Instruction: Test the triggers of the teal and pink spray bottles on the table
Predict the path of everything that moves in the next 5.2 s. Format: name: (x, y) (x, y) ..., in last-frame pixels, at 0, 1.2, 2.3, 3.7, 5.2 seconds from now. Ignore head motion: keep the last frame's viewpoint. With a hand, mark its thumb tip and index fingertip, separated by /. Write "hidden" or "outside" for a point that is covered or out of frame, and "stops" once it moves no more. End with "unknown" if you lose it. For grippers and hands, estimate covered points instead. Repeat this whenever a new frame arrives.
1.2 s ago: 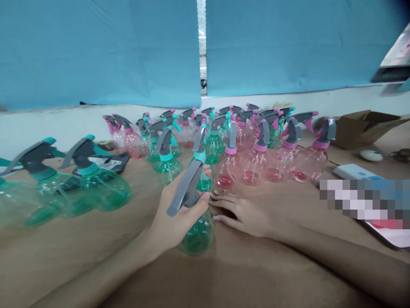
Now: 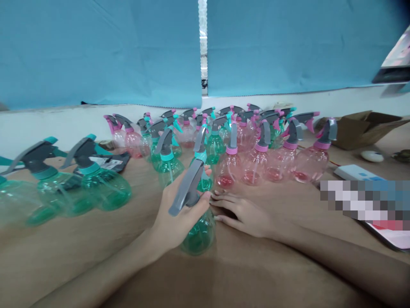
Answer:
left hand: (208, 193)/(209, 172) (205, 194)/(206, 189) (208, 195)/(211, 174) (206, 194)/(209, 174) (205, 200)/(215, 174)

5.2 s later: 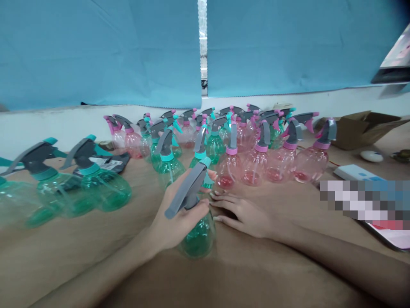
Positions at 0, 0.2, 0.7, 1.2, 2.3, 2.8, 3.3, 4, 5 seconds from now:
left hand: (205, 201)/(215, 175) (208, 200)/(219, 171) (207, 199)/(214, 171) (209, 193)/(213, 174) (209, 193)/(212, 175) (209, 195)/(212, 175) (206, 199)/(208, 194) (208, 196)/(210, 175) (208, 195)/(212, 177)

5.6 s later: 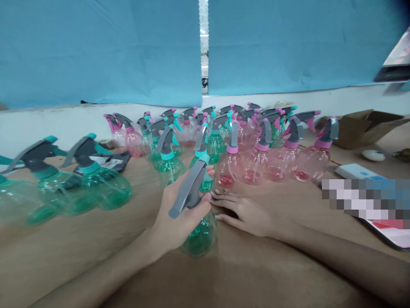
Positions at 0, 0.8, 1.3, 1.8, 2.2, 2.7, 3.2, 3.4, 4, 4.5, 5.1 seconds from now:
teal spray bottle with grey trigger head: (196, 218) (195, 219) (197, 220) (191, 224) (136, 247) (130, 196) (139, 180) (140, 178) (138, 173) stops
teal spray bottle with grey trigger head: (170, 164) (170, 164) (170, 164) (170, 164) (170, 164) (170, 164) (170, 164) (170, 164) (170, 164) (169, 172) (165, 221)
left hand: (208, 195)/(212, 171) (207, 194)/(212, 177) (208, 195)/(213, 177) (204, 194)/(205, 176) (154, 215)/(151, 186) (74, 244)/(82, 226) (76, 248)/(88, 231) (87, 240)/(96, 226) (124, 218)/(131, 212) (138, 229)/(145, 222) (166, 219)/(150, 180)
right hand: (219, 219)/(209, 201) (219, 218)/(209, 202) (219, 219)/(209, 202) (219, 232)/(200, 201) (117, 286)/(144, 217) (115, 217)/(138, 186) (128, 192)/(145, 172) (130, 191)/(146, 171) (170, 181)/(176, 168) (159, 177)/(175, 162) (162, 240)/(173, 207)

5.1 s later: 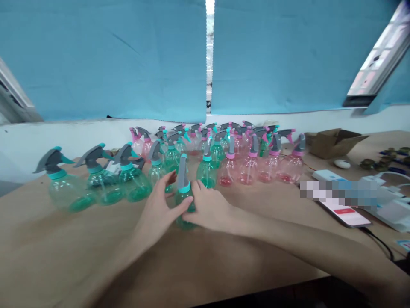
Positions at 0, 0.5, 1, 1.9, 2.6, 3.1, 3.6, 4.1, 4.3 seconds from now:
teal spray bottle with grey trigger head: (185, 199) (204, 214) (207, 205) (213, 193) stops
left hand: (189, 195)/(176, 172) (210, 191)/(208, 177) (211, 185)/(216, 176) (220, 178)/(219, 177) unknown
right hand: (184, 212)/(190, 192) (194, 236)/(203, 207) (232, 208)/(226, 199) (230, 203)/(222, 196) stops

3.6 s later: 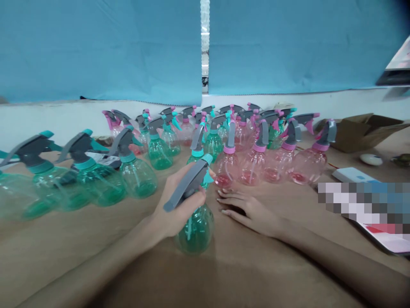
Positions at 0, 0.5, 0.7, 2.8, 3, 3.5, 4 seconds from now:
left hand: (202, 190)/(205, 189) (205, 186)/(212, 176) (206, 187)/(211, 177) (204, 188)/(209, 180) (205, 186)/(211, 172) (207, 187)/(211, 173) (207, 186)/(213, 168)

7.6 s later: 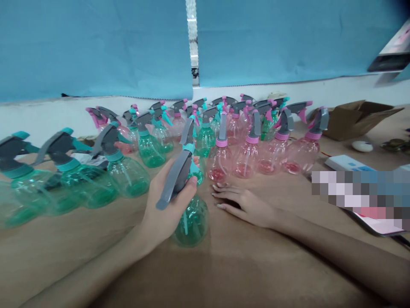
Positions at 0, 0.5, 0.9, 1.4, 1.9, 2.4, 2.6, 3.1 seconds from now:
left hand: (196, 178)/(197, 163) (196, 178)/(197, 166) (196, 178)/(193, 177) (196, 181)/(193, 181) unknown

